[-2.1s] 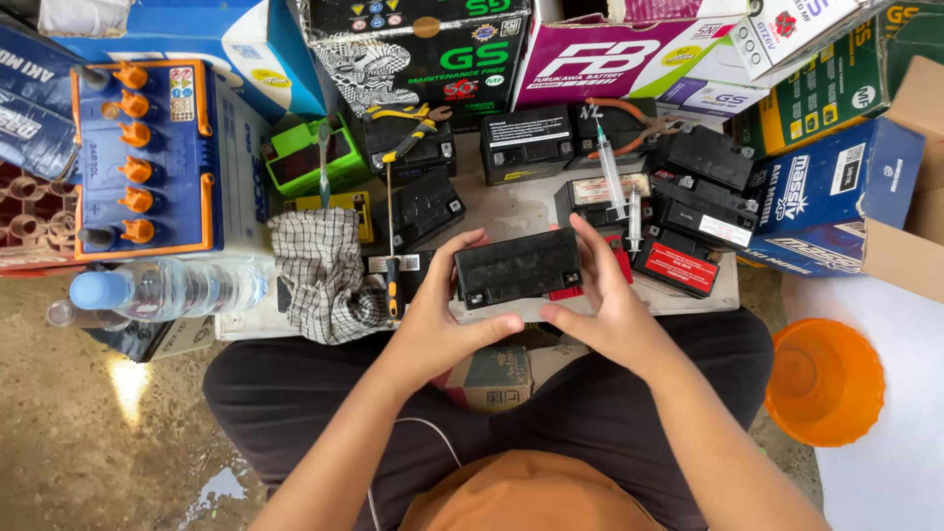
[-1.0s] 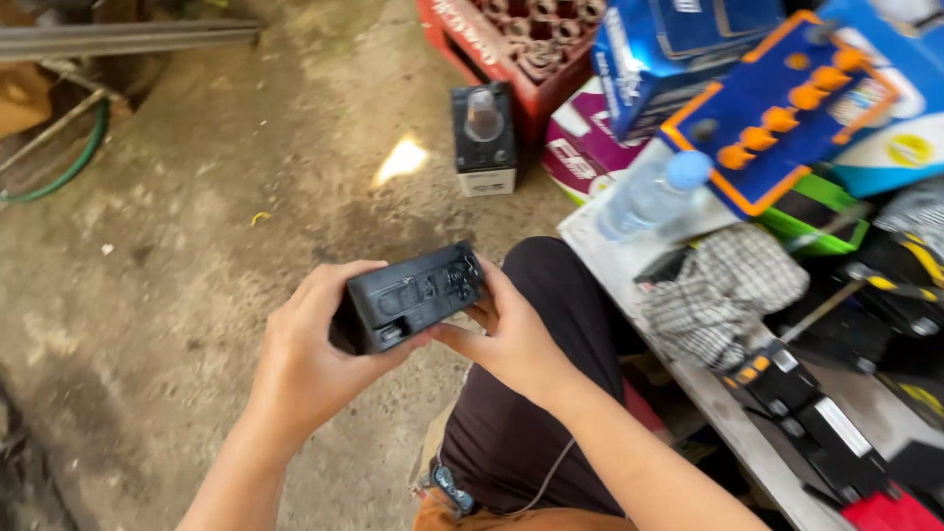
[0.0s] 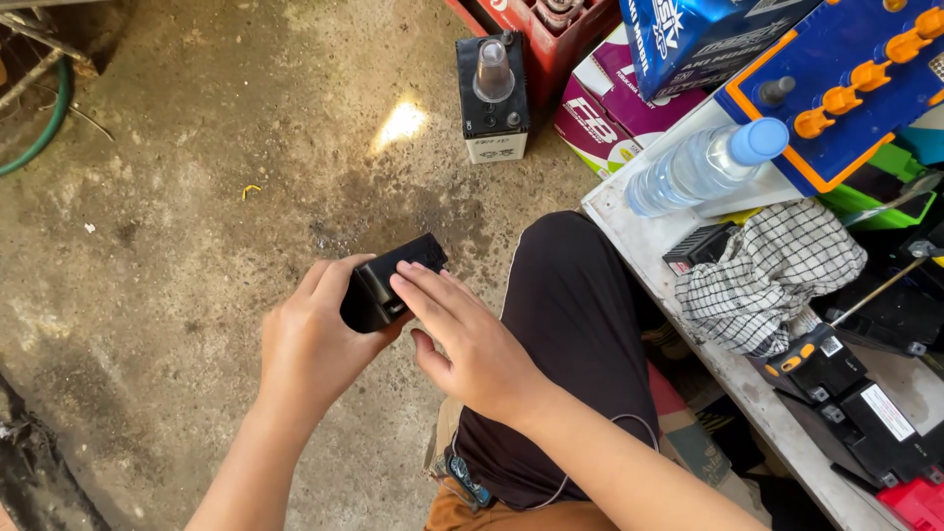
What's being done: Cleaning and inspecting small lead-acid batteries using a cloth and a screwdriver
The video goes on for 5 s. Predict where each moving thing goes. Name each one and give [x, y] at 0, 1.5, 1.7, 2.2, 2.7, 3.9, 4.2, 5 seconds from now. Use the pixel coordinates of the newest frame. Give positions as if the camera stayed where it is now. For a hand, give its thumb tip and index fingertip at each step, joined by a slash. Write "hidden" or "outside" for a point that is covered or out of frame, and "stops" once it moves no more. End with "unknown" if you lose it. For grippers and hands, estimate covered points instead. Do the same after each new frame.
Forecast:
black Yuasa battery: [391, 283] [687, 355] [718, 344] [792, 285] [787, 279] [780, 281] [793, 296] [474, 308]
left hand: [403, 320]/[370, 260] [659, 399]/[671, 306] [695, 392]/[708, 303] [771, 331]/[781, 240] [765, 264]/[773, 229] [775, 278]/[754, 241] [786, 332]/[772, 235] [398, 423]/[345, 269]
right hand: [421, 329]/[391, 274] [697, 417]/[762, 298] [724, 410]/[803, 293] [775, 330]/[855, 253] [776, 331]/[854, 253] [780, 280]/[842, 260] [783, 319]/[899, 257] [520, 384]/[532, 271]

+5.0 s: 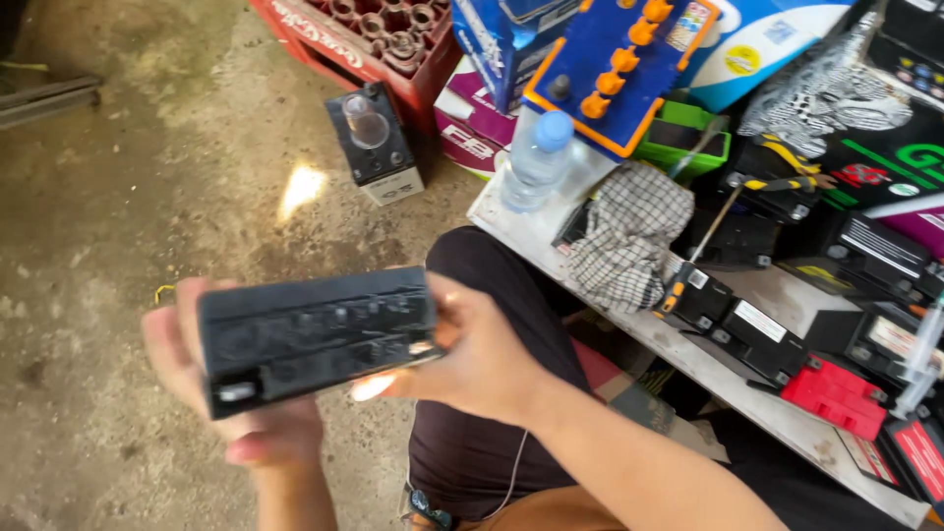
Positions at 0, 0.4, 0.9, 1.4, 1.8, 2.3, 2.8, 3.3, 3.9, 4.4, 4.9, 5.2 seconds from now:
black Yuasa battery: [319, 339] [207, 358] [159, 326] [224, 322] [228, 323] [213, 352] [239, 324] [258, 331] [261, 346] [286, 329] [296, 317] [311, 346]
checkered cloth: [627, 236] [627, 236] [627, 236] [620, 256] [635, 248] [253, 314] [369, 300] [326, 336] [269, 290] [399, 291] [374, 273] [287, 246]
left hand: [255, 464]/[175, 333] [167, 432]/[177, 344] [200, 326]/[111, 345] [218, 330]/[183, 325] [200, 346]/[197, 331] [199, 380]/[230, 310] [154, 365]/[193, 300] [197, 364]/[242, 305] [213, 351]/[270, 276] [158, 407]/[237, 281] [200, 361]/[272, 268] [300, 305]/[335, 258]
right hand: [380, 399]/[377, 294] [281, 439]/[269, 337] [597, 223]/[610, 187] [629, 232]/[658, 193] [671, 239]/[680, 194] [275, 327]/[231, 278] [373, 297]/[366, 250] [350, 377]/[320, 329] [288, 347]/[264, 285] [372, 305]/[376, 242] [367, 283]/[367, 239] [288, 291]/[277, 233]

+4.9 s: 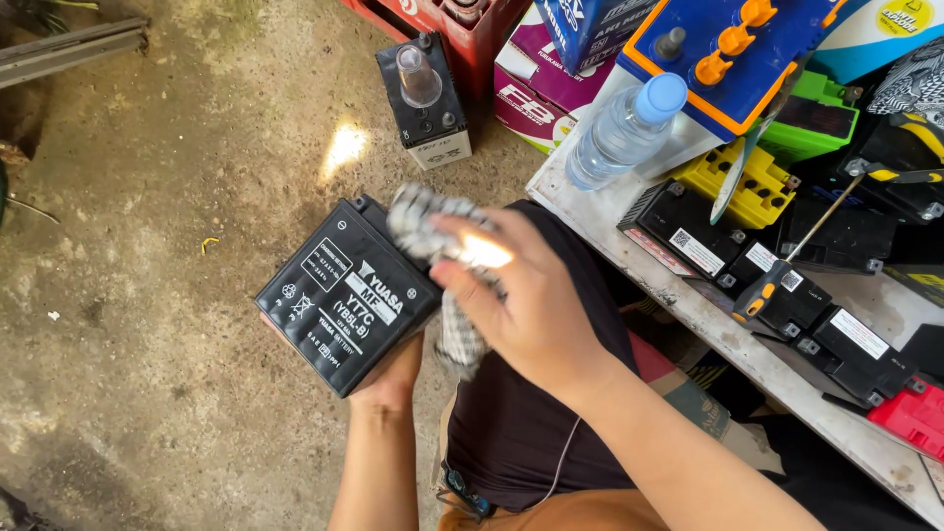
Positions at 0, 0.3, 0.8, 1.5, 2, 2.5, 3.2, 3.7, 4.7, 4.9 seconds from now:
black Yuasa battery: [348, 296] [355, 323] [367, 320] [406, 314] [417, 300] [390, 337] [395, 304] [412, 295] [369, 303] [324, 345]
checkered cloth: [443, 258] [353, 225] [389, 246] [364, 381] [368, 358] [404, 254] [429, 333] [403, 350] [355, 390] [370, 338]
left hand: [255, 337]/[325, 244] [345, 281]/[380, 234] [269, 331]/[335, 257] [299, 325]/[368, 265] [301, 320]/[368, 259] [314, 320]/[381, 289] [304, 311]/[372, 247] [324, 303]/[390, 240] [263, 324]/[324, 256] [228, 351]/[291, 277]
right hand: [435, 268]/[435, 220] [350, 273]/[344, 210] [383, 278]/[385, 232] [346, 435]/[326, 386] [354, 421]/[338, 357] [393, 302]/[389, 237] [416, 393]/[399, 332] [397, 404]/[378, 349] [368, 442]/[336, 398] [382, 329]/[376, 275]

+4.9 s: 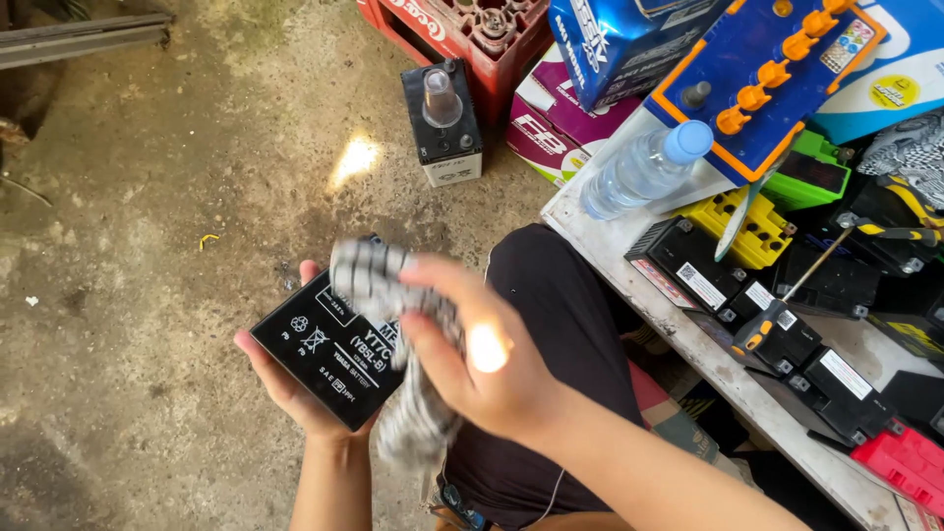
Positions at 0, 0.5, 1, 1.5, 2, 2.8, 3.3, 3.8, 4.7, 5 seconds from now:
black Yuasa battery: [339, 336] [355, 311] [406, 291] [362, 319] [316, 320] [311, 323] [286, 321] [293, 345] [336, 326] [347, 321]
checkered cloth: [395, 332] [334, 377] [395, 339] [388, 298] [483, 260] [434, 298] [450, 375] [419, 311] [425, 354] [453, 366]
left hand: [245, 333]/[314, 266] [252, 338]/[314, 269] [311, 310]/[379, 244] [288, 317]/[350, 287] [219, 339]/[277, 274] [206, 320]/[258, 250] [223, 288]/[275, 236] [229, 311]/[287, 261] [228, 342]/[284, 259] [264, 337]/[309, 238]
right hand: [409, 325]/[411, 271] [358, 423]/[337, 382] [395, 397]/[378, 346] [388, 313]/[382, 275] [481, 269]/[481, 245] [447, 275]/[427, 253] [446, 344]/[435, 327] [429, 305]/[409, 282] [377, 394]/[394, 284] [395, 380]/[398, 274]

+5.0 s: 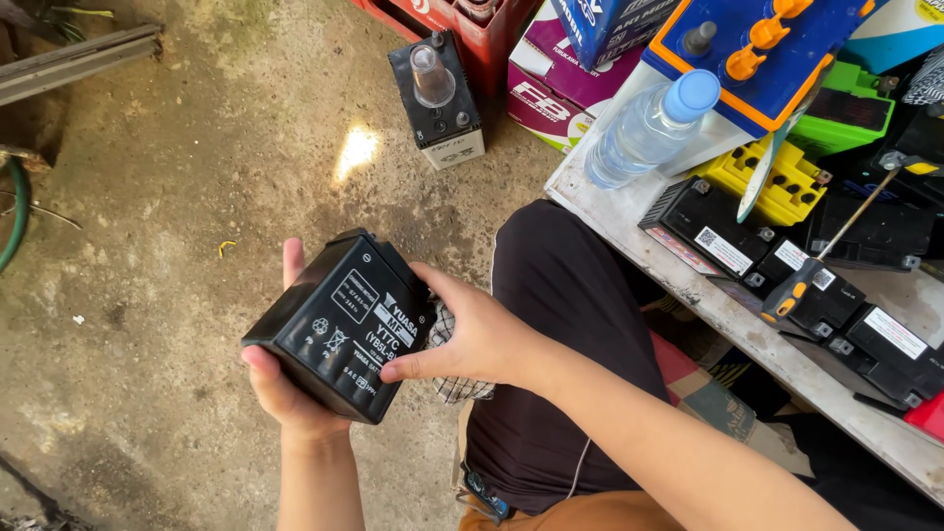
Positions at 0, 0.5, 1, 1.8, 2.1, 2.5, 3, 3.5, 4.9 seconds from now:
black Yuasa battery: [341, 326] [367, 322] [368, 328] [335, 311] [323, 303] [318, 301] [314, 300] [308, 326] [316, 344]
checkered cloth: [454, 361] [472, 369] [463, 376] [494, 353] [488, 352] [487, 348] [491, 347] [504, 280] [460, 344]
left hand: [252, 352]/[296, 246] [283, 316]/[328, 237] [292, 308]/[342, 249] [236, 299]/[299, 245] [216, 293]/[280, 246] [211, 287]/[278, 244] [212, 295]/[264, 253] [215, 335]/[288, 259] [356, 265]/[382, 232]
right hand: [394, 382]/[391, 273] [406, 367]/[415, 278] [399, 373]/[413, 293] [467, 389]/[473, 312] [469, 398]/[475, 321] [479, 375]/[473, 323] [497, 350]/[474, 312] [497, 273]/[511, 237] [445, 363]/[437, 328]

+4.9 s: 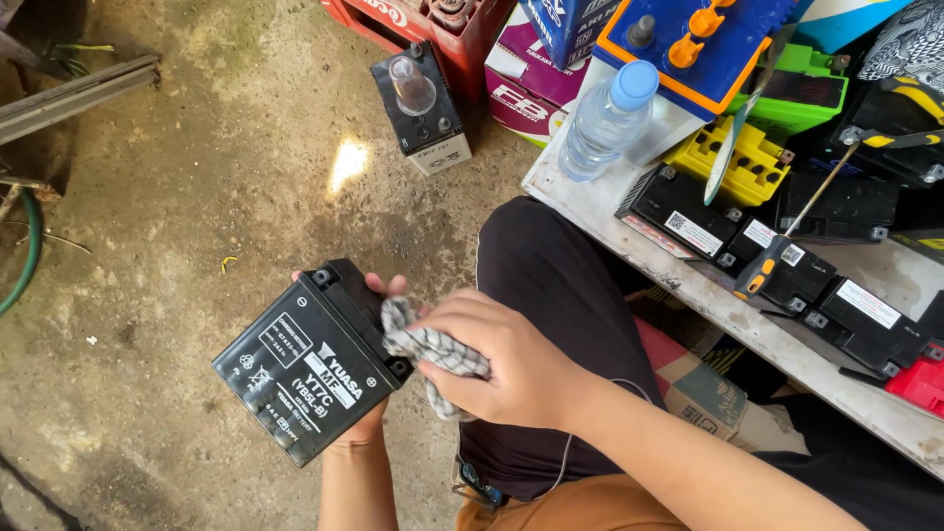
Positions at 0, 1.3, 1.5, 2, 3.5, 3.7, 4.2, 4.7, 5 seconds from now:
black Yuasa battery: [313, 361] [360, 345] [404, 344] [687, 385] outside outside outside [909, 353] [935, 375]
checkered cloth: [432, 351] [523, 408] [541, 447] [750, 520] outside outside outside outside outside
left hand: [347, 282]/[370, 247] [329, 306]/[355, 244] [388, 310]/[396, 236] [575, 374]/[649, 262] [882, 408]/[928, 334] [896, 421]/[942, 315] [919, 366]/[942, 334] stops
right hand: [418, 370]/[409, 336] [486, 414]/[482, 339] [491, 438]/[508, 326] [726, 452]/[739, 356] [932, 444]/outside outside outside outside outside

